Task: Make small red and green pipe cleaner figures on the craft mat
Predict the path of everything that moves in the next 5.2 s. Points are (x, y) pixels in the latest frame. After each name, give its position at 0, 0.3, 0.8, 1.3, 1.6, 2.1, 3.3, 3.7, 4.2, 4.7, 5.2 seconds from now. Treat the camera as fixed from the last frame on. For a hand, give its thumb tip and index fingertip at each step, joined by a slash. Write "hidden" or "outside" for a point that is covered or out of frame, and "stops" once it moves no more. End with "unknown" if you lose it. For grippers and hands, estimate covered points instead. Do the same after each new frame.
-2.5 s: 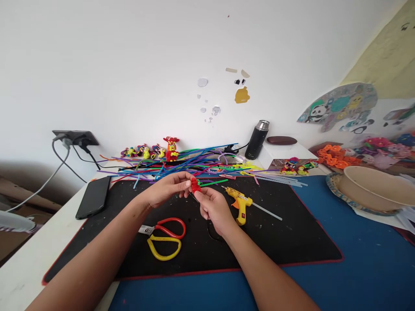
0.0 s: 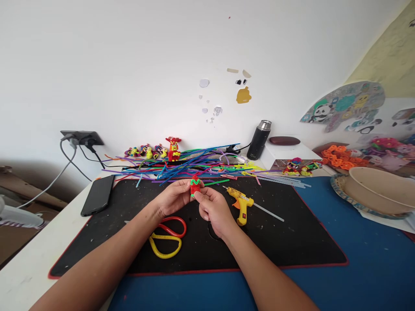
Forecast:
small red and green pipe cleaner figure: (195, 186) (193, 186) (192, 187) (197, 184) (197, 182) (196, 182) (190, 206) (190, 209) stops
larger red and yellow pipe cleaner figure: (173, 150) (173, 150) (173, 150) (173, 150) (173, 150) (173, 150) (173, 150) (173, 150) (174, 148) (192, 168) (203, 185)
left hand: (192, 184)/(200, 184) (192, 186)/(200, 185) (191, 187)/(198, 185) (194, 178)/(200, 178) (203, 183)/(202, 181) (202, 182)/(203, 185) (194, 202)/(194, 198) (173, 157)/(170, 152) (176, 149)/(172, 148) (195, 172)/(187, 167) (201, 191)/(196, 182)
right hand: (195, 191)/(196, 196) (193, 193)/(195, 197) (193, 194)/(196, 199) (196, 190)/(200, 195) (196, 189)/(200, 195) (196, 191)/(199, 195) (200, 189)/(202, 197) (201, 190)/(200, 198) (197, 193)/(195, 201) (205, 186)/(203, 189) (204, 186)/(203, 189)

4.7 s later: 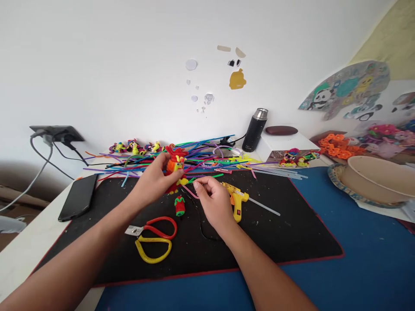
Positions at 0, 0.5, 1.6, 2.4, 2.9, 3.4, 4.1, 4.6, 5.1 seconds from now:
larger red and yellow pipe cleaner figure: (175, 167) (189, 185) (188, 188) (189, 188) (189, 188) (188, 186) (187, 184) (186, 183) (173, 166)
left hand: (183, 169)/(175, 163) (192, 190)/(186, 180) (192, 193)/(182, 188) (192, 196)/(184, 191) (194, 194)/(189, 187) unknown
right hand: (196, 184)/(193, 187) (195, 184)/(194, 187) (192, 187)/(192, 193) (193, 191)/(192, 194) (196, 190)/(192, 192) (193, 194)/(190, 196) (191, 188)/(192, 191) stops

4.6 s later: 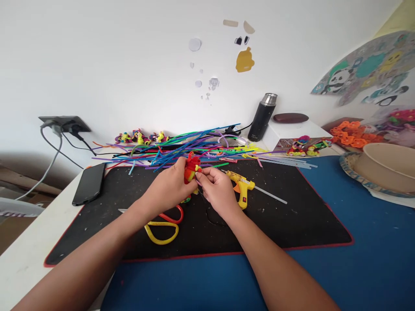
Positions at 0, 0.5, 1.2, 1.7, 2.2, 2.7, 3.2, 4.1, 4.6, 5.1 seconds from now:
small red and green pipe cleaner figure: (187, 199) (187, 199) (187, 199) (187, 199) (187, 199) (187, 199) (187, 199) (179, 195) (177, 197) (173, 173)
larger red and yellow pipe cleaner figure: (191, 170) (179, 154) (165, 137) stops

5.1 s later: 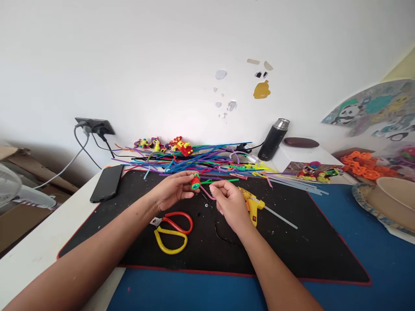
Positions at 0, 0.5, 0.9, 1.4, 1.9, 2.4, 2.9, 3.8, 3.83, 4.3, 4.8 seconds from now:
small red and green pipe cleaner figure: (196, 183) (198, 181) (195, 178) (193, 174) (196, 175) (197, 177) (207, 193) (211, 190) stops
left hand: (196, 178)/(198, 174) (202, 189)/(203, 173) (201, 187)/(201, 168) (198, 184)/(197, 166) (199, 185)/(199, 167) (201, 186)/(202, 167) (208, 204)/(212, 182) (212, 197)/(213, 185) (212, 197)/(213, 186) (209, 198)/(212, 186) (212, 196)/(212, 189)
right hand: (210, 185)/(212, 190) (210, 185)/(212, 190) (207, 190)/(207, 194) (199, 215)/(196, 216) (199, 218)/(194, 218) (204, 193)/(202, 196) (212, 183)/(212, 188) (215, 182)/(216, 188) stops

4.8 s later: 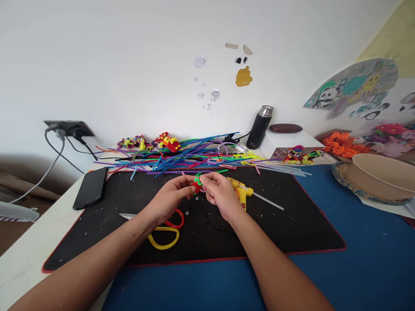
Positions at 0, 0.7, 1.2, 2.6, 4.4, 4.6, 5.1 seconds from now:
small red and green pipe cleaner figure: (197, 184) (198, 186) (200, 187) (189, 196) (193, 201) (193, 198) (192, 197)
short yellow pipe cleaner: hidden hidden hidden hidden (250, 148) (251, 149) (247, 165)
short yellow pipe cleaner: hidden hidden hidden hidden (250, 148) (252, 153) (248, 161)
left hand: (199, 189)/(199, 182) (199, 190)/(198, 182) (202, 193)/(199, 182) (189, 200)/(190, 195) (189, 203)/(191, 196) (191, 197)/(193, 194) (190, 197)/(194, 192)
right hand: (200, 176)/(203, 182) (200, 176)/(204, 182) (201, 174)/(205, 182) (211, 163)/(212, 169) (249, 135)/(252, 144) (250, 136)/(253, 145) (240, 150)/(242, 156)

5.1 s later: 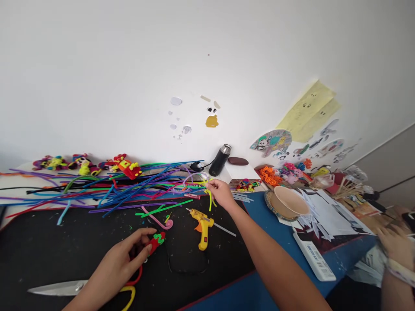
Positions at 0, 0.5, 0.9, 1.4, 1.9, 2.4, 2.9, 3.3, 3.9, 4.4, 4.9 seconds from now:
small red and green pipe cleaner figure: (156, 241) (154, 238) (143, 230) (137, 224) (157, 243) (155, 243) (142, 237) (145, 238) (151, 240) (151, 246) (150, 245)
short yellow pipe cleaner: (210, 197) (202, 199) (200, 199) (183, 216) (158, 246) (153, 251) (149, 246) (151, 249) (151, 243) stops
short yellow pipe cleaner: (211, 195) (208, 197) (206, 199) (202, 202) stops
left hand: (155, 243)/(157, 233) (151, 240)/(153, 229) (140, 231)/(144, 221) (138, 229)/(138, 223) (158, 246)/(159, 237) (155, 249)/(161, 237) (144, 239)/(147, 230) (147, 244)/(152, 231) (153, 248)/(157, 234) (151, 245)/(158, 241) (151, 243)/(154, 240)
right hand: (205, 184)/(207, 188) (205, 197)/(208, 203) (203, 201)/(205, 204) (181, 220)/(186, 222) (168, 253)/(161, 251) (165, 252)/(157, 254) (179, 231)/(189, 247) (161, 247)/(162, 243) (158, 246)/(161, 255) stops

